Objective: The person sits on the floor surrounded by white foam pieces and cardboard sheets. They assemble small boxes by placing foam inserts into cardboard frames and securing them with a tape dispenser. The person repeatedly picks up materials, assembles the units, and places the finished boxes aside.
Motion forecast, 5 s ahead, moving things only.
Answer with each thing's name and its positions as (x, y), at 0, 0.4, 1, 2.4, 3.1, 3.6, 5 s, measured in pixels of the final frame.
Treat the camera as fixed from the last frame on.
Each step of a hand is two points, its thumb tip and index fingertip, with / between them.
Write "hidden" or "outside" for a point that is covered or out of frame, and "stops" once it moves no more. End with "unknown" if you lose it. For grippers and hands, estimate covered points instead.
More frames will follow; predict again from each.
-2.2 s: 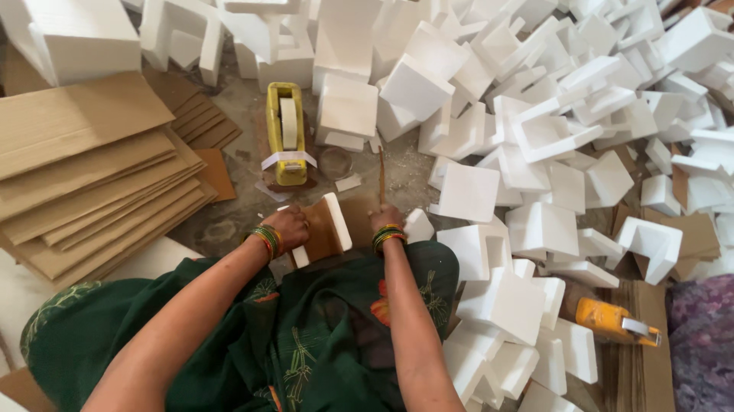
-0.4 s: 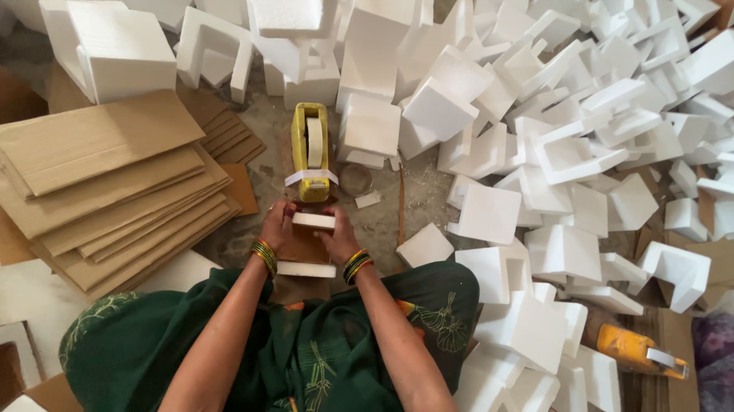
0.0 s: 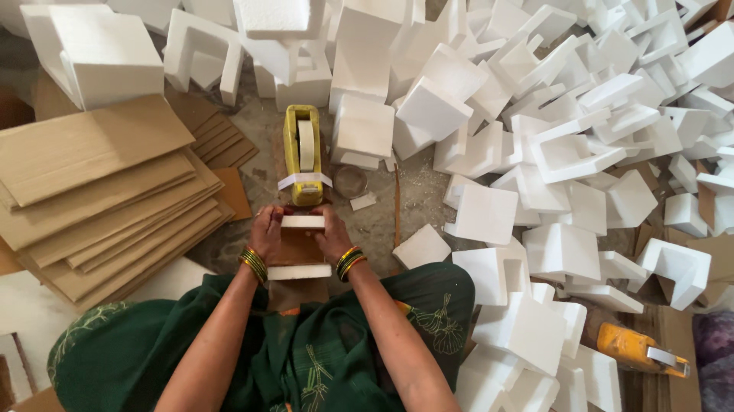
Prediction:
left hand: (281, 208)/(286, 211) (299, 228)/(300, 215) (299, 226)/(303, 209) (293, 234)/(298, 218) (305, 235)/(296, 214) (308, 237)/(294, 216) (279, 238)/(281, 219)
right hand: (316, 230)/(314, 210) (309, 227)/(309, 210) (324, 196)/(312, 179) (311, 244)/(312, 239) (323, 244)/(318, 212) (309, 204)/(309, 210) (327, 244)/(324, 219)

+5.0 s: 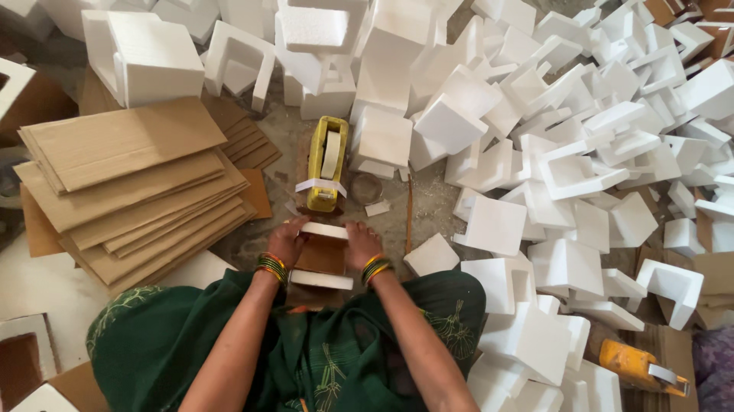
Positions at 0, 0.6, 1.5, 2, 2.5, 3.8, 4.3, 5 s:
left hand: (305, 235)/(309, 217) (306, 236)/(314, 218) (314, 238)/(318, 221) (319, 240)/(320, 218) (320, 247)/(319, 227) (275, 225)/(280, 213) (304, 241)/(302, 220) (303, 231)/(311, 213)
right hand: (349, 244)/(348, 221) (316, 265)/(319, 262) (326, 215)/(337, 213) (317, 222)/(326, 195) (350, 225)/(351, 229) (344, 265)/(356, 234) (331, 242)/(322, 222) (343, 238)/(337, 218)

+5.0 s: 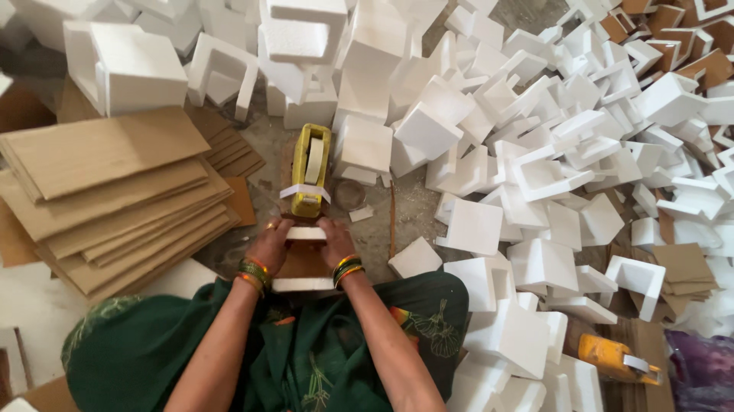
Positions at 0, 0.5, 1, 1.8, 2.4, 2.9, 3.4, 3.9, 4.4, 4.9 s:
left hand: (286, 240)/(293, 221) (301, 243)/(307, 231) (300, 246)/(304, 233) (302, 245)/(303, 225) (300, 253)/(302, 229) (297, 243)/(299, 225) (299, 242)/(298, 223) (303, 250)/(293, 218) (294, 247)/(294, 228) (291, 247)/(295, 228)
right hand: (326, 245)/(320, 225) (318, 248)/(320, 219) (317, 221)/(316, 222) (314, 268)/(314, 265) (332, 253)/(336, 246) (315, 229)/(315, 235) (315, 244)/(308, 221) (318, 254)/(316, 247) (315, 193)/(318, 196) (298, 272)/(299, 270)

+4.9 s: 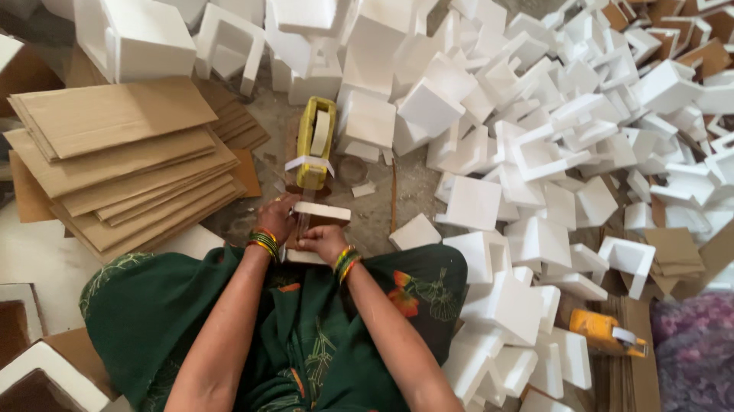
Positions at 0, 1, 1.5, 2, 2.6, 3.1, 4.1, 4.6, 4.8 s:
U-shaped foam piece covered in brown cardboard: (318, 232) (315, 238) (315, 249) (319, 248) (290, 213) (291, 219) (302, 241) (323, 256) (345, 297)
left hand: (296, 218)/(300, 199) (300, 223)/(296, 207) (310, 232)/(309, 209) (300, 249)/(294, 225) (272, 231)/(259, 217) (276, 234)/(275, 234) (281, 264)/(264, 245) (281, 269)/(278, 233) (305, 292)/(340, 284)
right hand: (301, 244)/(302, 241) (304, 199)/(310, 202) (313, 192)/(322, 186) (326, 221)/(306, 209) (286, 226)/(289, 229) (293, 275)/(292, 273) (322, 188)/(314, 194) (335, 178)/(321, 181) (372, 209)/(359, 213)

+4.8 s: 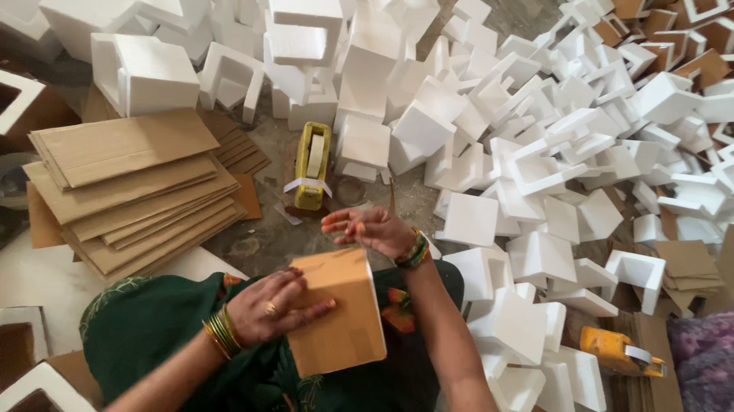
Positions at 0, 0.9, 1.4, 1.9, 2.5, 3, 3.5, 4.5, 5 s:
U-shaped foam piece covered in brown cardboard: (335, 311) (349, 370) (292, 266) (53, 122) hidden hidden hidden hidden hidden
short brown cardboard sheet: (128, 147) (128, 147) (128, 147) (128, 147) (128, 147) (131, 148) (146, 88) (341, 252) (345, 257)
long orange-brown cardboard strip: (247, 196) (247, 196) (247, 196) (247, 196) (247, 196) (247, 196) (247, 196) (47, 214) (61, 198)
left hand: (297, 308)/(329, 299) (331, 364)/(356, 397) (277, 286)/(266, 263) (66, 184)/(83, 176) (130, 188)/(78, 128) (108, 185)/(87, 183) (99, 185)/(109, 188) outside/(9, 193) (27, 205)/(26, 213)
right hand: (361, 226)/(349, 231) (352, 318)/(334, 301) (356, 247)/(351, 247) (347, 255)/(342, 254) (345, 263)/(340, 262) (341, 262)/(337, 263) (341, 259)/(337, 259) (354, 249)/(354, 243) (356, 252)/(356, 246)

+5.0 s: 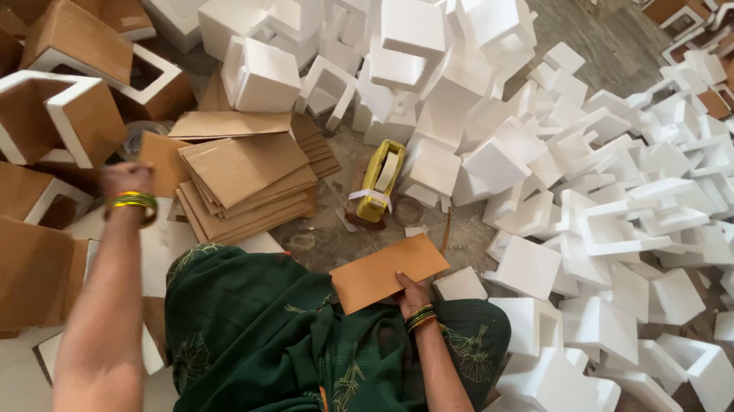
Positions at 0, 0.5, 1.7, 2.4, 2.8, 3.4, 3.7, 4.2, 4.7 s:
short brown cardboard sheet: (389, 272) (400, 267) (358, 242) (342, 222) (367, 226) (398, 245) (385, 251) (369, 255) (369, 259)
long orange-brown cardboard strip: (166, 164) (175, 99) (225, 200) stops
white U-shaped foam piece: (431, 173) (431, 173) (431, 173) (415, 255) (400, 248) (352, 250) (349, 249) (348, 247) (347, 244)
left hand: (141, 164)/(138, 170) (4, 91)/(23, 102) (319, 265)/(319, 269) (316, 261)/(315, 256) (334, 281)/(356, 265) (348, 282)/(362, 256) (347, 256)/(354, 243) (351, 252)/(348, 260) (350, 261)/(348, 260)
right hand: (399, 271)/(400, 265) (409, 268)/(414, 264) (446, 186)/(442, 194) (400, 274)/(414, 263) (386, 277)/(389, 261) (401, 260)/(400, 255) (394, 267)/(391, 260) (378, 268)/(384, 264) (373, 267)/(375, 263)

